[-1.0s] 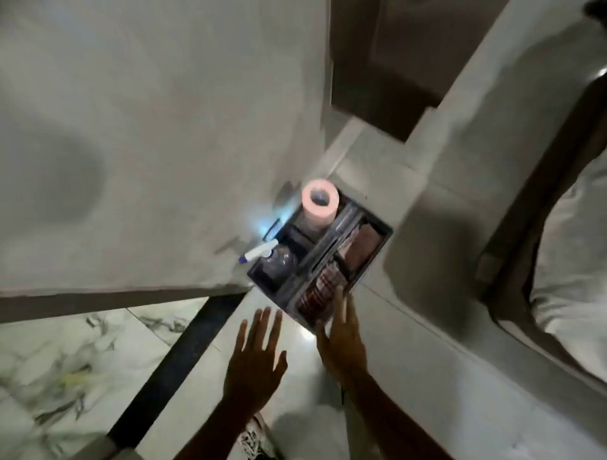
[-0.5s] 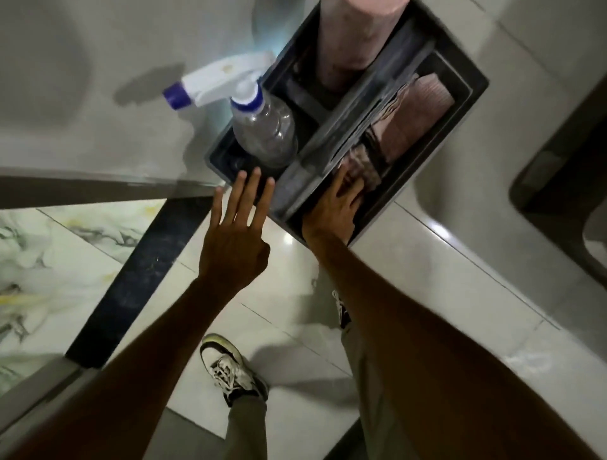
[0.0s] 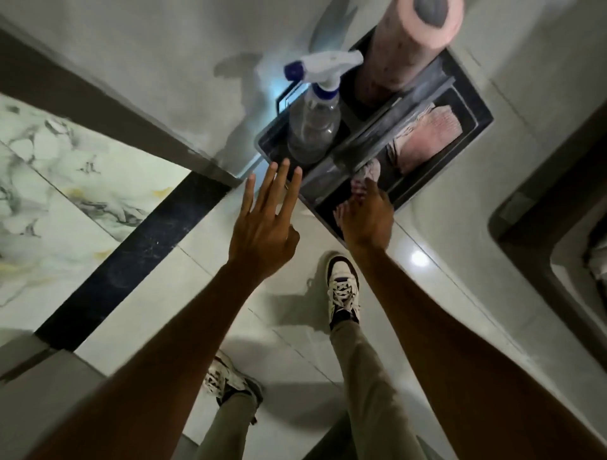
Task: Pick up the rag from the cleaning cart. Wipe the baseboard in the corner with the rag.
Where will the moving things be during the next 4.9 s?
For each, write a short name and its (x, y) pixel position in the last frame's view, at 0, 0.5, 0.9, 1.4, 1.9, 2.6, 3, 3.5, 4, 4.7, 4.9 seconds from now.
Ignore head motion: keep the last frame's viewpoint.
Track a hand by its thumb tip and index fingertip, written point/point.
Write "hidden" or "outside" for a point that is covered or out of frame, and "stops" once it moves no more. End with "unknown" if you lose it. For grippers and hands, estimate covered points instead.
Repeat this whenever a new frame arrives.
pink and white patterned rag: (360, 185) (185, 280) (186, 228) (159, 203) (173, 189) (183, 248) (137, 229) (120, 240) (111, 260) (69, 330) (98, 314)
left hand: (289, 222)/(291, 170) (125, 347)/(96, 306) (173, 312)/(151, 294) (185, 289)/(171, 273) (183, 288)/(169, 272) (180, 288)/(164, 273) (180, 288)/(164, 275) (161, 316)/(141, 307) (150, 333)/(130, 325) (136, 337)/(120, 338) (138, 339)/(117, 340)
right hand: (345, 200)/(362, 178) (189, 302)/(198, 278) (187, 239)/(189, 223) (156, 220)/(157, 200) (172, 206)/(172, 188) (194, 266)/(181, 252) (139, 248)/(132, 229) (124, 259)/(114, 242) (114, 279)/(104, 263) (90, 336)/(68, 332) (118, 321)/(97, 320)

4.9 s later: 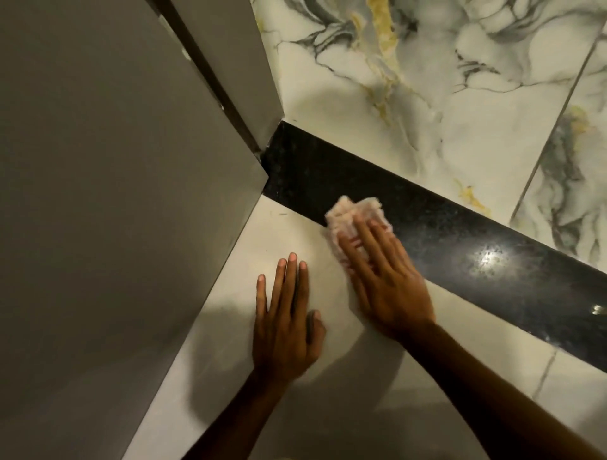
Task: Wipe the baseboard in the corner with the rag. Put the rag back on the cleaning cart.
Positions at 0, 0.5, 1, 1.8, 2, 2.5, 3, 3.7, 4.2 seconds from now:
pink and white patterned rag: (357, 226) (365, 240) (474, 266) outside outside outside outside hidden hidden
left hand: (314, 308)/(300, 266) (313, 308)/(301, 268) (387, 359)/(394, 313) (474, 402)/(489, 357) (478, 403)/(487, 355) (468, 398)/(491, 358) (466, 397)/(490, 358) unknown
right hand: (352, 267)/(348, 229) (361, 283)/(358, 246) (452, 299)/(469, 264) outside outside (596, 319)/outside (606, 307)/outside unknown

